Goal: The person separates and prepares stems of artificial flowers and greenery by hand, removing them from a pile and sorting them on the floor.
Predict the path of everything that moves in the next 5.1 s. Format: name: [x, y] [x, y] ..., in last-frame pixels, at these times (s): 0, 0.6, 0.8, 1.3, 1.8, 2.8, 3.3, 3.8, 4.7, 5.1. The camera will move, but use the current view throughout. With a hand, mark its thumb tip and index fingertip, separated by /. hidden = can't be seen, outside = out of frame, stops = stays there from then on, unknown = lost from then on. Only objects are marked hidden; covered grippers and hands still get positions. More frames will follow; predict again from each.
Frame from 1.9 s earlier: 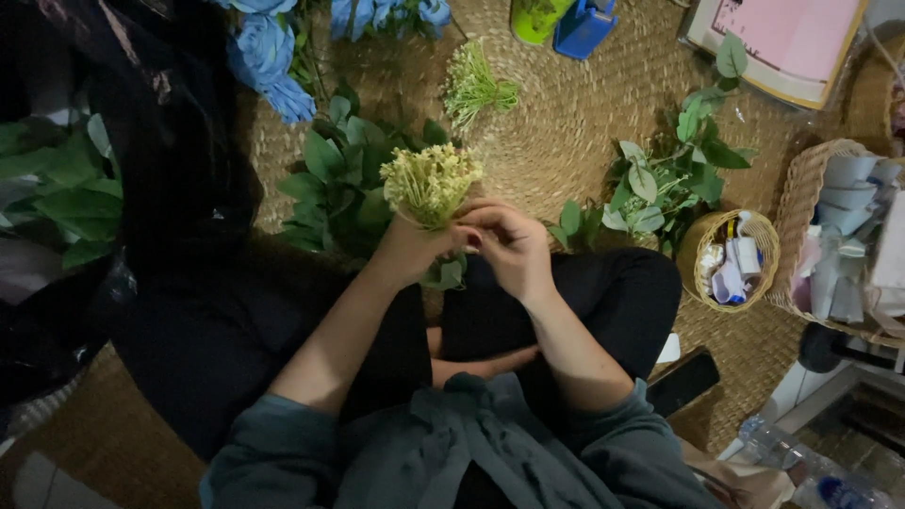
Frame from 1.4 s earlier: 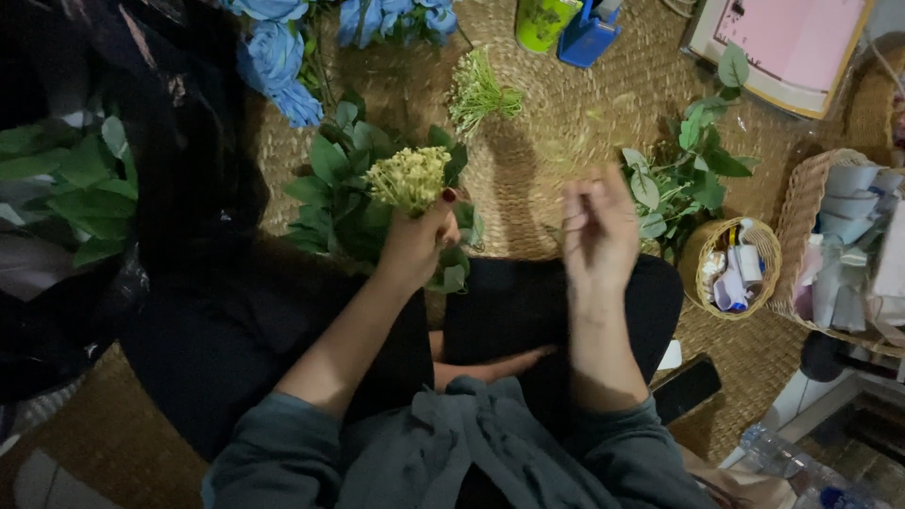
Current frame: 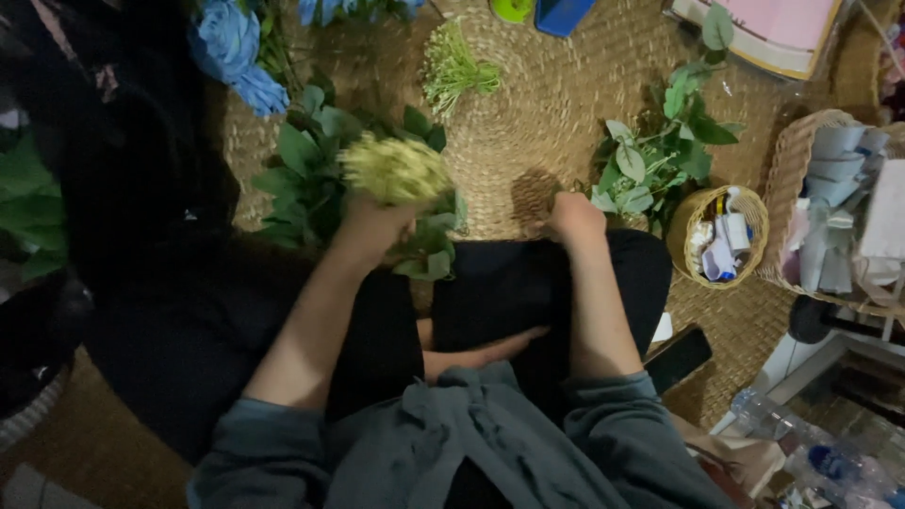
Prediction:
bunch of small cream flowers: [396, 170] [447, 224] [332, 184] [332, 147] [288, 159] [368, 161] [355, 160] [359, 158] [364, 147] [322, 139]
small green leaf sprig: [554, 209] [494, 152] [487, 154] [451, 184] hidden hidden hidden hidden hidden hidden
pale green leaf sprig: hidden hidden hidden hidden hidden [476, 204] [56, 172] hidden hidden hidden
broad three-leaf sprig: hidden hidden hidden hidden hidden hidden hidden hidden [573, 80] [523, 42]
left hand: [432, 192]/[419, 218] [425, 258]/[415, 268] [377, 248]/[366, 259] [387, 218]/[378, 230] [381, 225]/[371, 236] [406, 194]/[399, 209] [392, 173]/[385, 190] [394, 173]/[393, 171] [400, 178]/[397, 176] [365, 157]/[352, 145]
right hand: [534, 216]/[551, 213] [519, 178]/[523, 170] [505, 182]/[503, 175] [469, 192]/[456, 184] [548, 160]/[553, 132] [512, 160]/[509, 201] [111, 226]/[94, 194] [614, 140]/[624, 141] [519, 95]/[528, 95] [492, 78]/[493, 62]

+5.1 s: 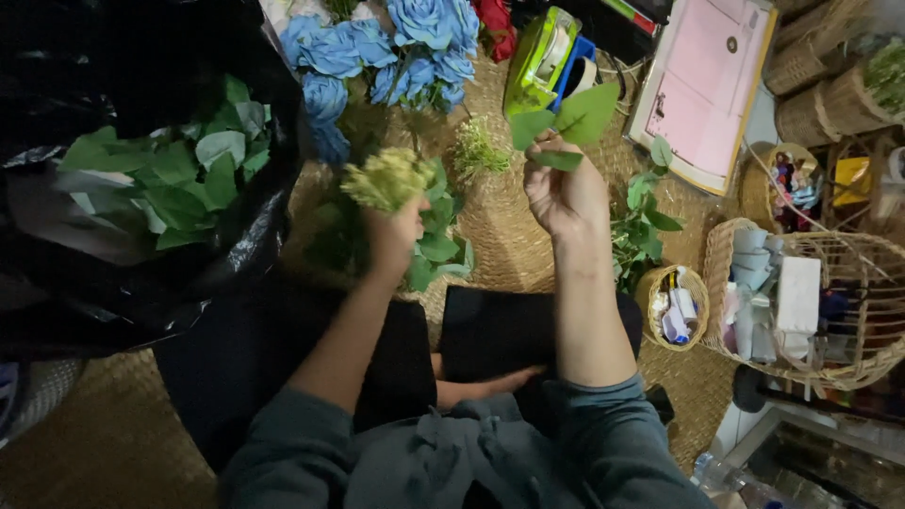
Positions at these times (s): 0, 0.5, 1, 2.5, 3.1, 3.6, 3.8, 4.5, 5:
bunch of small cream flowers: [387, 181] [338, 168] [355, 185] [483, 239] [463, 234] [429, 217] [431, 218] [442, 219] [424, 208]
small grey-green leaf sprig: hidden hidden [602, 212] [602, 212] [592, 213] [585, 214] [590, 209] [586, 195] [568, 203]
left hand: [420, 198]/[407, 190] [374, 181]/[374, 187] [393, 194]/[381, 192] [541, 270]/[476, 242] [498, 258]/[491, 240] [461, 244]/[463, 235] [469, 236]/[465, 237] [477, 239]/[464, 226] [458, 232]/[450, 259]
right hand: [541, 147]/[542, 138] [504, 183]/[509, 177] [597, 239]/[603, 226] [512, 239]/[512, 231] [567, 203]/[574, 193] [594, 215]/[596, 226] [556, 226]/[553, 226] [473, 256]/[471, 250] [559, 227]/[567, 192]

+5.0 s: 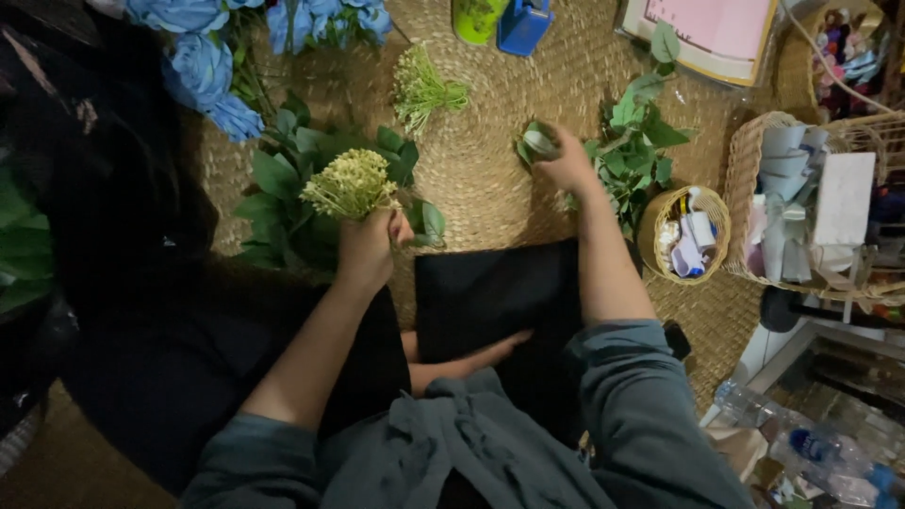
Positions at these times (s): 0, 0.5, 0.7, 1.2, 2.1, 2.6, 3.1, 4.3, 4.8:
bunch of small cream flowers: [351, 185] [363, 184] [366, 186] [371, 186] [364, 192] [332, 175] [312, 174] [389, 191] [302, 167]
small grey-green leaf sprig: [537, 143] [572, 166] [596, 127] [574, 55] hidden hidden hidden hidden hidden
bright green leaf sprig: hidden hidden hidden hidden [615, 115] [584, 112] hidden hidden hidden
green rose leaf sprig: hidden hidden hidden hidden hidden hidden [618, 125] [620, 119] [648, 92]
left hand: [399, 206]/[393, 240] [404, 204]/[404, 234] [406, 212]/[413, 224] [397, 197]/[393, 210] [396, 202]/[395, 219] [381, 199]/[381, 220] [340, 244]/[319, 217] [403, 209]/[392, 208] [326, 179]/[319, 184]
right hand: [533, 172]/[539, 126] [579, 160]/[585, 144] [611, 132]/[605, 126] [581, 25]/[591, 7] [614, 149]/[621, 123] [596, 120]/[592, 125] [477, 140]/[484, 115] [623, 149]/[632, 125] [642, 121]/[644, 124]

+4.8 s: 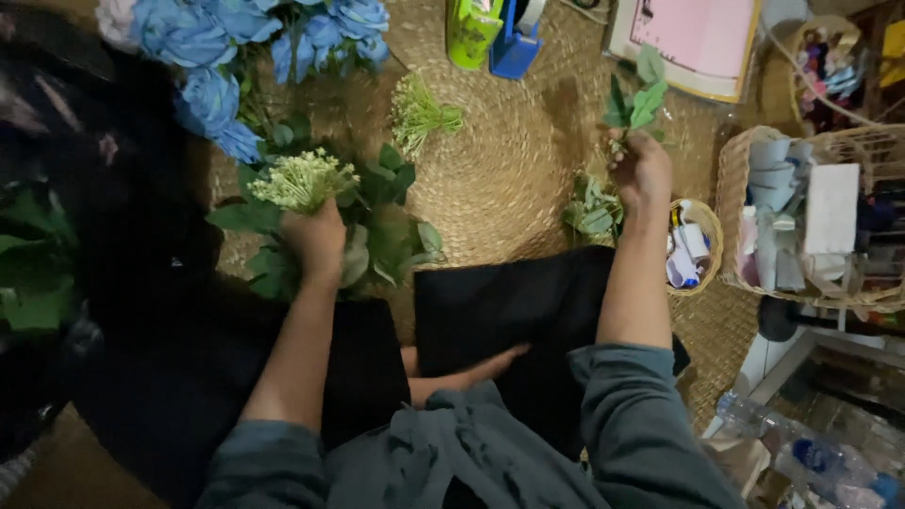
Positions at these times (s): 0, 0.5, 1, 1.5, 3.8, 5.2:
bunch of small cream flowers: [304, 182] [330, 154] [306, 175] [329, 185] [442, 285] [371, 208]
green rose leaf sprig: [633, 106] outside hidden hidden hidden hidden
green three-leaf sprig: hidden hidden hidden [632, 149] [434, 190] hidden
left hand: [326, 194]/[320, 198] [336, 193]/[322, 182] [340, 183]/[322, 188] [352, 196]/[346, 196] [410, 243]/[426, 234] [435, 206]/[402, 209]
right hand: [631, 134]/[633, 137] [174, 287]/[171, 278] [486, 133]/[486, 110] [640, 162]/[647, 133] [597, 183]/[592, 176] [452, 221]/[449, 215]

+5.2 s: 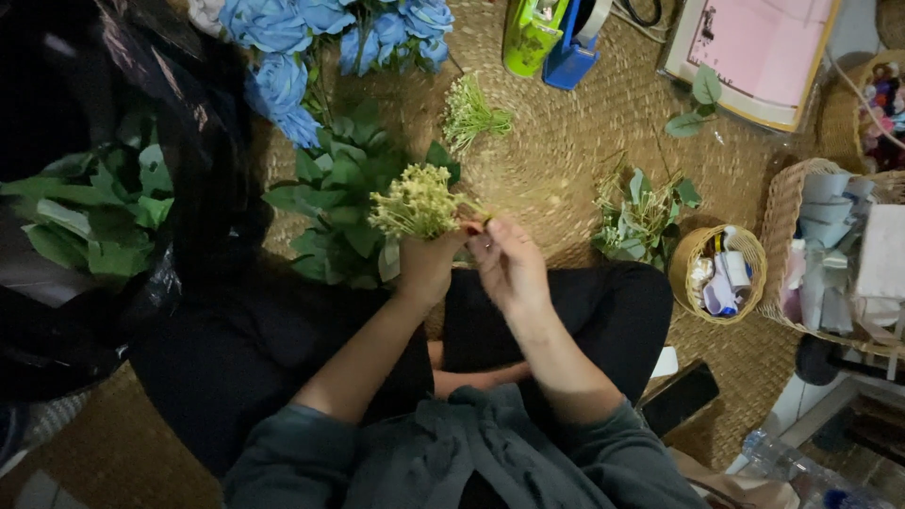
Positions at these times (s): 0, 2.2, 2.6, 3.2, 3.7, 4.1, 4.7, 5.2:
bunch of small cream flowers: [417, 204] [393, 198] [387, 190] [397, 194] [438, 217] [435, 213] [415, 201] [409, 199]
grey-green leaf sprig: [638, 187] [638, 187] [638, 187] [629, 161] [588, 154] hidden hidden hidden
dark green leaf sprig: [686, 194] [686, 194] [686, 194] [686, 194] [686, 194] [660, 165] [700, 176] [663, 201]
left hand: [480, 206]/[445, 208] [429, 212]/[432, 237] [425, 206]/[429, 230] [433, 211]/[431, 243] [466, 241]/[435, 241] [462, 229]/[458, 254] [460, 215]/[442, 233] [453, 205]/[400, 209]

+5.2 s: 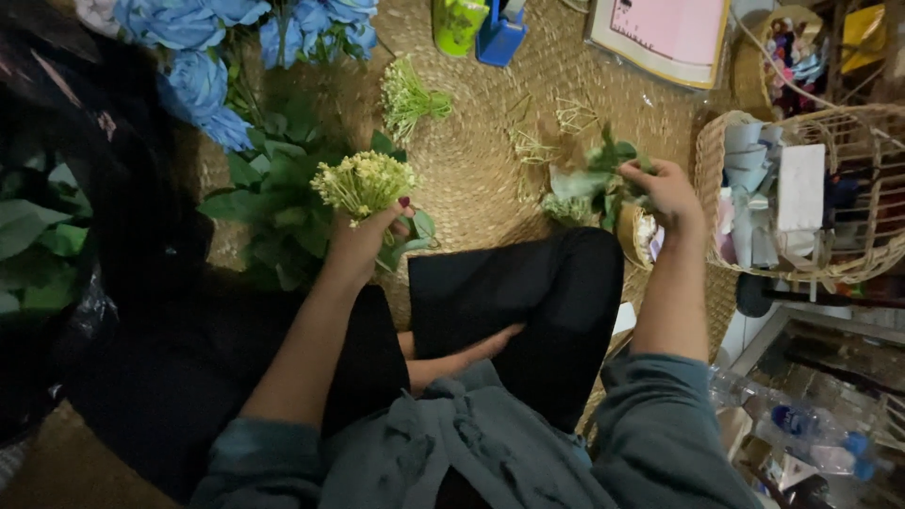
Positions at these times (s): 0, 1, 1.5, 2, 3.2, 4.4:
bunch of small cream flowers: [363, 185] [368, 162] [355, 169] [369, 165] [376, 188] [388, 193]
dark green leaf sprig: [608, 160] outside hidden hidden hidden hidden
black plastic bag: [99, 219] [99, 219] [68, 229] [2, 250] [97, 207] [97, 207]
left hand: [409, 185]/[355, 198] [365, 194]/[353, 192] [398, 184]/[400, 196] [405, 187]/[400, 187] [415, 197]/[425, 225] [433, 198]/[432, 203]
right hand: [620, 169]/[623, 172] outside unknown

